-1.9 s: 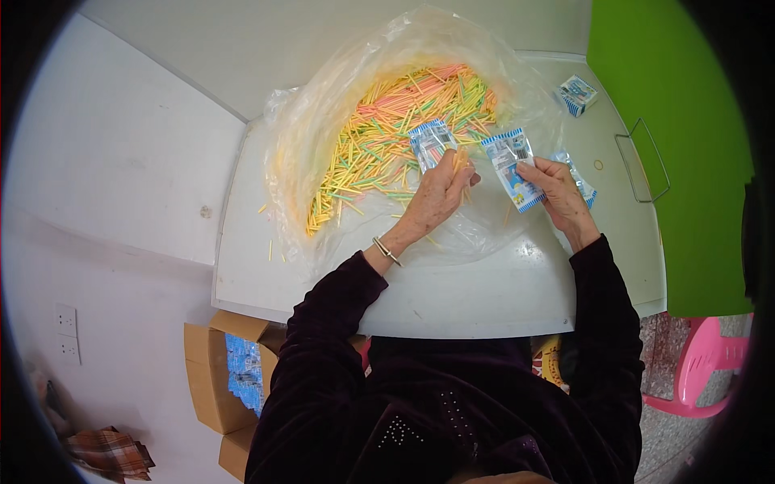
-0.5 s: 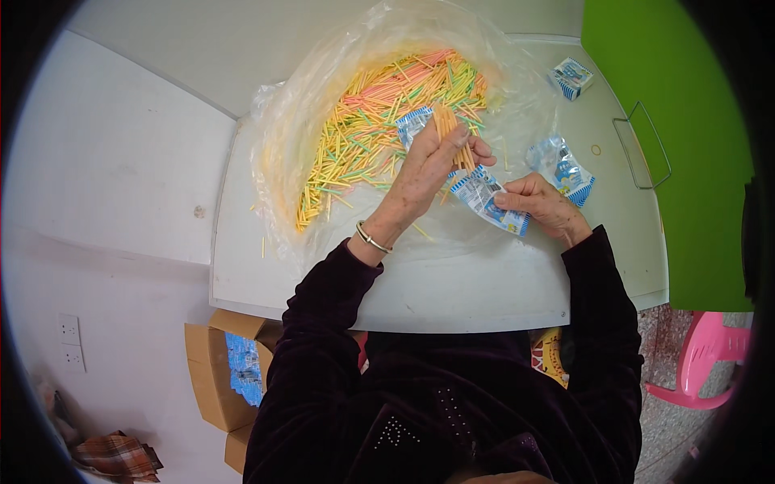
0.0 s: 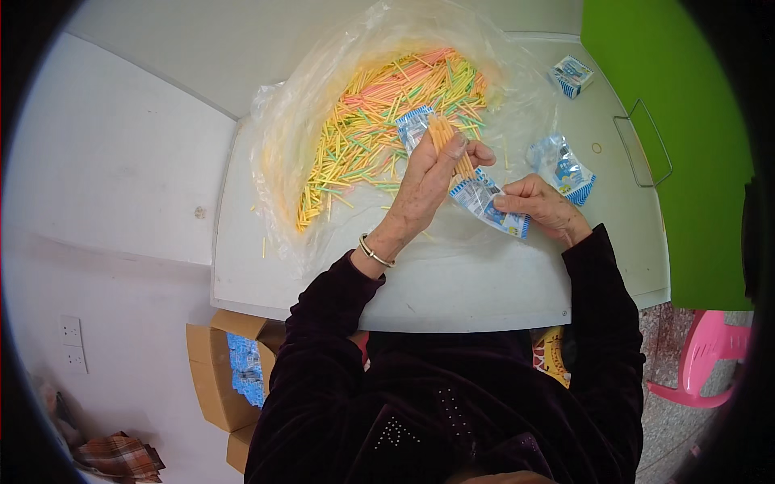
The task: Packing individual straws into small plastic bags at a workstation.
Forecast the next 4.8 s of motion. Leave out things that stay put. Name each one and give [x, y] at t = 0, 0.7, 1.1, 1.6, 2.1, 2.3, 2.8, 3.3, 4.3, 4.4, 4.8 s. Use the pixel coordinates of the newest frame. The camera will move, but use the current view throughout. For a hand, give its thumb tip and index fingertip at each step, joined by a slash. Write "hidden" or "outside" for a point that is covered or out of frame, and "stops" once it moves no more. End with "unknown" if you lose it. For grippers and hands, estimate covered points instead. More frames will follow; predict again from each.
small blue and white plastic bag: [490, 203] [490, 203] [489, 201] [485, 207] [482, 200] [479, 195] [468, 191] [474, 182] [467, 203] [468, 201] [476, 195]
bunch of orange straws: [451, 145] [457, 143] [447, 149] [458, 145] [449, 156] [449, 158] [469, 197] [476, 187] [470, 211] [471, 209] [476, 205]
left hand: [460, 132]/[470, 141] [469, 134]/[485, 146] [458, 135]/[469, 143] [474, 142]/[488, 152] [465, 157]/[472, 145] [455, 159]/[455, 134] [467, 175]/[464, 149] [452, 165]/[442, 145] [462, 184]/[459, 160] [464, 180]/[458, 155] [477, 187]/[475, 157]
right hand: [497, 204]/[488, 210] [494, 198]/[488, 211] [494, 198]/[488, 209] [488, 200]/[485, 207] [486, 193]/[477, 198] [485, 191]/[474, 191] [479, 189]/[467, 186] [486, 179]/[473, 175] [473, 199]/[466, 195] stops

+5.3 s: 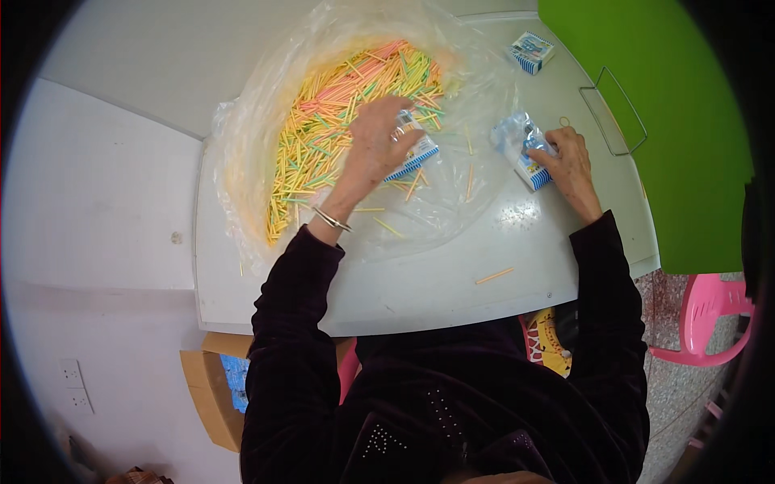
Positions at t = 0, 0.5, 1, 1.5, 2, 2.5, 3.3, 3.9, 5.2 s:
small blue and white plastic bag: [409, 148] [392, 124] stops
small blue and white plastic bag: [526, 150] [531, 118] [447, 183] [444, 172] [438, 175] [441, 166] [394, 148] [395, 176] [372, 170]
bunch of orange straws: hidden hidden hidden hidden hidden [367, 59] [316, 119] [336, 117] [366, 159]
left hand: [417, 131]/[406, 104] [460, 139]/[450, 110] [434, 163]/[435, 156] [432, 142]/[430, 140] [382, 92]/[376, 74] [371, 73]/[362, 73] [322, 112]/[333, 114] [347, 117]/[372, 124] [374, 181]/[349, 126]
right hand: [540, 147]/[550, 141] [552, 123]/[554, 118] [451, 170]/[455, 175] [451, 164]/[457, 177] [445, 170]/[452, 184] [447, 162]/[448, 175] [407, 142]/[406, 153] [405, 172]/[406, 184] [388, 160]/[383, 167]

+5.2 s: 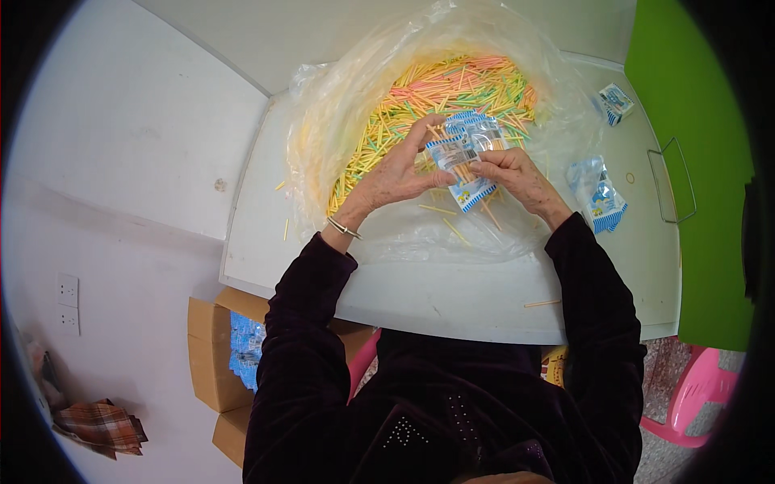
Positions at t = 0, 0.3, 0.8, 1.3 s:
small blue and white plastic bag: [461, 172] [469, 172] [480, 163] [493, 156]
bunch of orange straws: [455, 160] [469, 171] [479, 166] [495, 162]
left hand: [459, 183]/[445, 123] [461, 168]/[454, 125] [471, 147]/[465, 118] [498, 148]/[493, 114]
right hand: [474, 167]/[465, 172] [479, 165]/[468, 167] [490, 160]/[478, 157] [495, 171]/[486, 168]

